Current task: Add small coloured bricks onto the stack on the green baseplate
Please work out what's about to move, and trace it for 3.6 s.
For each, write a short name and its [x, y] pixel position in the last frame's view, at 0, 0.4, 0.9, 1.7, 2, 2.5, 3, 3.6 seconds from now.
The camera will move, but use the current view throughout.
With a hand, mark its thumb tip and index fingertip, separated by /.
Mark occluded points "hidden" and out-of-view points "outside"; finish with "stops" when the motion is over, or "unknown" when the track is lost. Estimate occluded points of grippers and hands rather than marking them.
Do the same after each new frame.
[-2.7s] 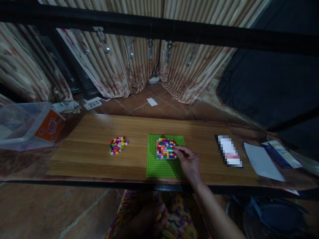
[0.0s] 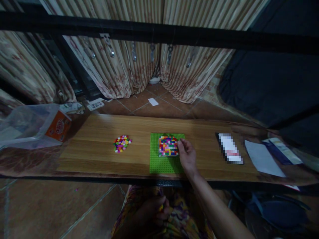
small magenta brick: hidden hidden hidden [185, 155] [180, 144] [176, 143] [179, 143] [176, 142]
right hand: [180, 141]/[179, 139] [171, 206]/[168, 204] [160, 226]/[157, 224] [185, 159]/[185, 155] [179, 146]/[179, 143] [175, 145]/[177, 142] [178, 144]/[179, 141] [177, 143]/[175, 143]

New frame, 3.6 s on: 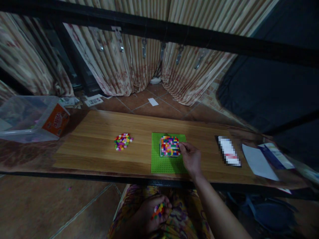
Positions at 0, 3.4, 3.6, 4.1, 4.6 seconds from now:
small yellow brick: hidden [169, 201] [179, 182] [182, 149] [178, 144]
left hand: [166, 198]/[167, 201] [164, 225]/[164, 222] [169, 222]/[167, 217] [168, 204]/[167, 210] [166, 199]/[167, 207]
right hand: [180, 144]/[177, 145] [171, 202]/[167, 206] [181, 183]/[178, 183] [183, 150]/[183, 150] [177, 147]/[178, 146]

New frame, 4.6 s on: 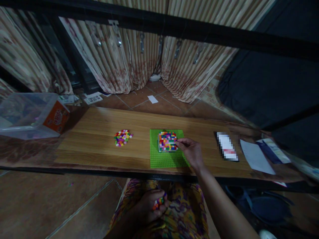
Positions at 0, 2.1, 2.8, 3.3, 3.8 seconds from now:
small purple brick: hidden [166, 191] [175, 141] stops
right hand: [176, 143]/[177, 142] [169, 190]/[167, 197] [177, 143]/[174, 144] stops

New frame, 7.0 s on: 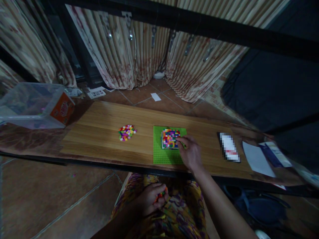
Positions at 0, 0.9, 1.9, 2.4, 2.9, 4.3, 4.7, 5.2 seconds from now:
small orange brick: hidden hidden hidden [166, 186] [180, 152] [175, 136] [175, 136] hidden
left hand: [166, 185]/[167, 192] [166, 184]/[167, 192] [168, 194]/[168, 198] [166, 185]/[166, 194] unknown
right hand: [179, 141]/[175, 140] [180, 139]/[178, 137] [185, 150]/[181, 149] [167, 188]/[163, 188] [182, 154]/[178, 153] [177, 137]/[180, 132] [176, 137]/[178, 132] [181, 165]/[177, 162]

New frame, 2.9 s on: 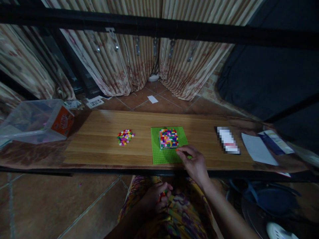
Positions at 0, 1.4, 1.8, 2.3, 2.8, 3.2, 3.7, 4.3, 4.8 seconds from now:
small orange brick: [177, 150] [172, 136] [172, 135] hidden hidden hidden hidden hidden hidden
small green brick: hidden hidden hidden hidden [165, 186] [165, 186] [170, 179] [171, 137] [172, 138]
right hand: [179, 152]/[176, 151] [174, 136]/[176, 131] [173, 136]/[174, 131] [179, 163]/[176, 161] [169, 189]/[166, 187] [168, 189]/[166, 186] [172, 181]/[169, 179] [173, 139]/[171, 140] [173, 139]/[171, 139]

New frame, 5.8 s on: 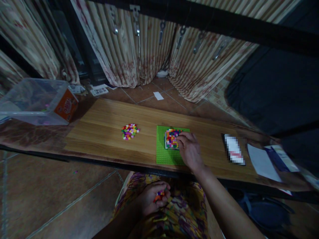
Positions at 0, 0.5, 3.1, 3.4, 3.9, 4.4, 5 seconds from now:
small green brick: hidden hidden [175, 179] [180, 168] [179, 157] [182, 145] [174, 139]
right hand: [178, 140]/[174, 141] [184, 136]/[184, 133] [176, 181]/[174, 179] [181, 170]/[178, 166] [180, 158]/[181, 156] [182, 148]/[182, 145] [176, 142]/[176, 139]

